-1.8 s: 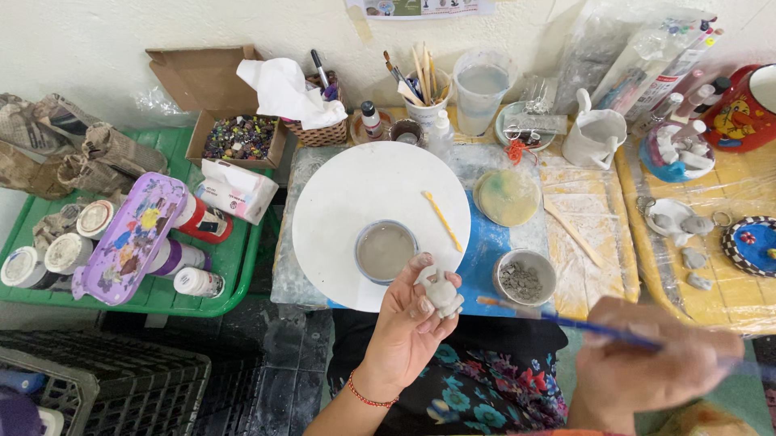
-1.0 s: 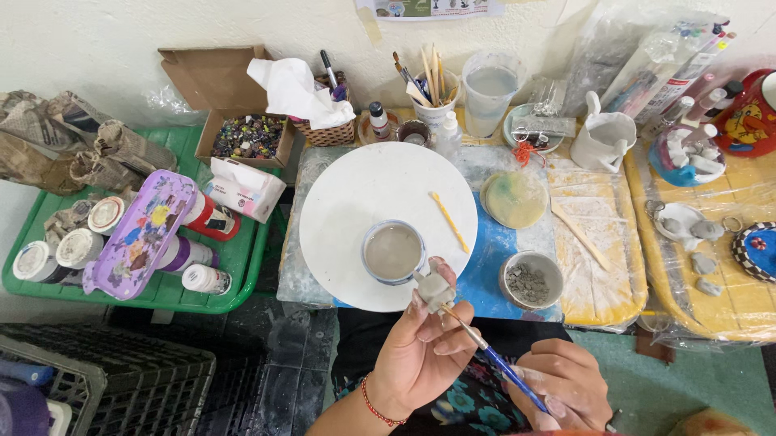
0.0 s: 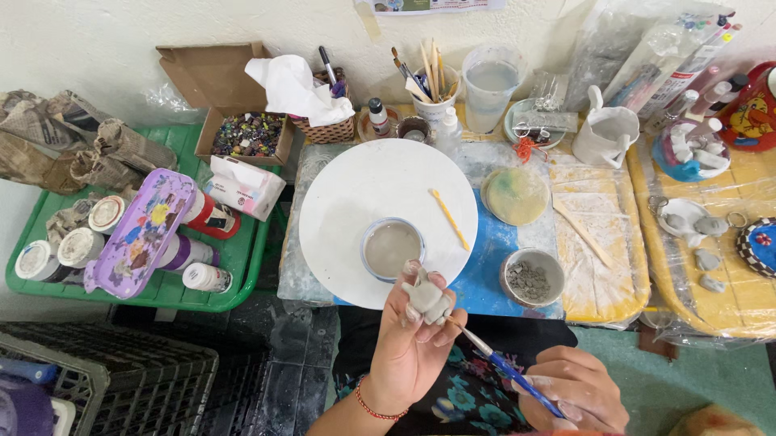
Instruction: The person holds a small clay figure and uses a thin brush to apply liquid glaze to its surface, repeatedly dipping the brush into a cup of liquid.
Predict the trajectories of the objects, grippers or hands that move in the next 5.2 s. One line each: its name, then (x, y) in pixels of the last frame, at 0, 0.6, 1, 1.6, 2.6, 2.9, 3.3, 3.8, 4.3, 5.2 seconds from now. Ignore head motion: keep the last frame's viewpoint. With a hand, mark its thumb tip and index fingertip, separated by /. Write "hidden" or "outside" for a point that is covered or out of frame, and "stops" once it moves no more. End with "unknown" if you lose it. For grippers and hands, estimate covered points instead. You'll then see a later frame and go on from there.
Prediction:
small gray clay figure: (428, 299) (436, 305) (449, 305) (454, 312) (463, 331) (463, 333) (461, 329) (461, 321) (464, 314) (469, 314)
blue-handled paintbrush: (510, 371) (536, 375) (570, 381) (577, 382) (613, 347) (613, 342) (619, 350) (622, 359) (616, 360) (627, 331)
left hand: (409, 304)/(418, 276) (423, 315)/(412, 272) (437, 318)/(422, 277) (445, 322)/(426, 283) (446, 340)/(446, 283) (447, 340)/(448, 286) (445, 336)/(447, 279) (447, 328)/(445, 272) (449, 316)/(453, 268) (450, 312)/(463, 272)
right hand: (523, 384)/(549, 375) (590, 420)/(581, 387) (663, 429)/(621, 399) (655, 427)/(630, 399) (680, 323)/(667, 328) (680, 315)/(666, 327) (712, 337)/(683, 341) outside/(685, 349) (696, 369)/(682, 355) (705, 303)/(698, 318)

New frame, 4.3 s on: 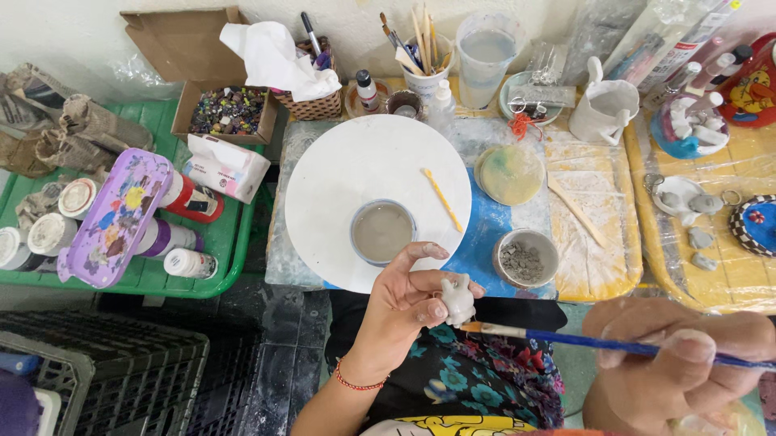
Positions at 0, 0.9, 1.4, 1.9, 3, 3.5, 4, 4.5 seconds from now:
blue-handled paintbrush: (612, 345) (625, 318) (622, 317) (629, 333) (624, 348) (625, 350) (623, 335) (633, 317)
left hand: (443, 304)/(446, 254) (443, 300)/(456, 258) (441, 299)/(461, 260) (438, 296)/(453, 256) (447, 307)/(424, 263) (451, 303)/(427, 261) (448, 301)/(426, 257) (448, 300)/(443, 253)
right hand: (695, 355)/(679, 339) (709, 289)/(699, 303) (703, 282)/(688, 302) (735, 310)/(709, 316) (714, 354)/(670, 351) (684, 335)/(674, 339) (670, 309)/(661, 313) (729, 270)/(712, 297)

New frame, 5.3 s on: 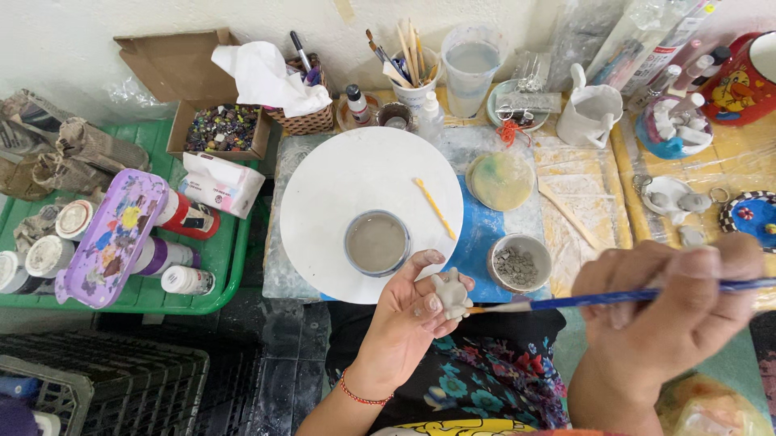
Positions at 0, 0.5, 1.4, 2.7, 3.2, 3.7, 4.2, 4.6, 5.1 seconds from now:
small gray clay figure: (451, 297) (443, 288) (440, 280) (448, 301) (440, 301) (438, 316) (432, 315) (431, 313) (429, 308)
blue-handled paintbrush: (616, 297) (610, 302) (596, 284) (601, 313) (549, 212) (528, 258) (562, 345) (531, 370) (527, 370)
left hand: (435, 296)/(443, 258) (434, 291)/(438, 249) (430, 286)/(435, 247) (434, 311)/(430, 260) (420, 309)/(420, 267) (442, 339)/(412, 282) (437, 339)/(403, 270) (442, 337)/(403, 272) (436, 329)/(401, 264)
right hand: (687, 249)/(683, 270) (672, 259)/(670, 286) (653, 253)/(648, 258) (698, 267)/(681, 291) (592, 258)/(566, 235) (549, 324)/(523, 303) (649, 385)/(590, 372) (567, 408)/(586, 382) (574, 422)/(580, 399)

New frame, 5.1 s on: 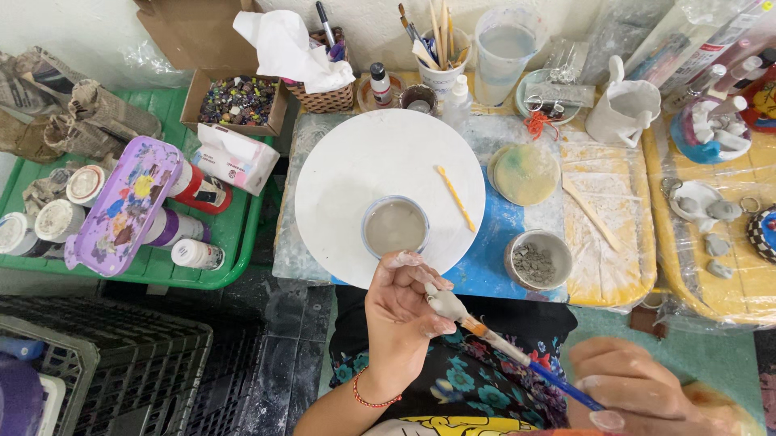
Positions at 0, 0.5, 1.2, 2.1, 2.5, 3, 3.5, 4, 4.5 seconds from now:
small gray clay figure: (446, 304) (457, 294) (469, 315) (440, 301) (414, 280) (437, 278) (413, 278) (412, 281) (403, 272)
blue-handled paintbrush: (548, 375) (630, 324) (542, 310) (515, 234) (440, 199) (438, 216) stops
yellow plastic sculpting tool: (456, 199) (456, 199) (456, 199) (456, 199) (456, 199) (456, 199) (456, 199) (450, 195) (472, 198)
left hand: (453, 326)/(418, 256) (438, 299)/(449, 262) (443, 312)/(474, 264) (427, 314)/(457, 282) (411, 293)/(420, 262) (443, 296)/(424, 238) (419, 296)/(404, 251) (420, 297)/(403, 259) (411, 287)/(392, 250)
right hand: (592, 430)/(602, 409) (673, 422)/(660, 376) (477, 337)/(524, 335) (496, 248)/(488, 225) (467, 233)/(439, 204) (566, 204)/(569, 179) (510, 216)/(517, 189) (462, 216)/(476, 195) (480, 228)/(489, 220)

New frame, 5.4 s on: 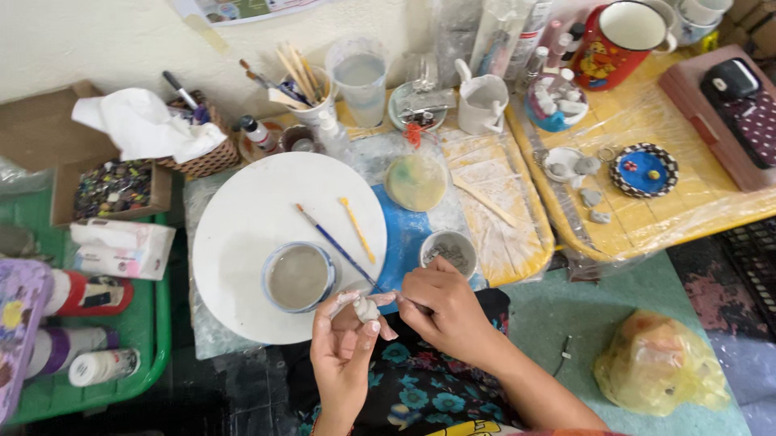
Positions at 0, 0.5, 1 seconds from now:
small gray clay figure: (366, 310) (343, 327) (326, 326)
left hand: (375, 323)/(358, 292) (354, 340)/(333, 307) (336, 337)/(313, 304)
right hand: (397, 301)/(413, 305) (375, 244)/(374, 233) (337, 73)/(355, 78)

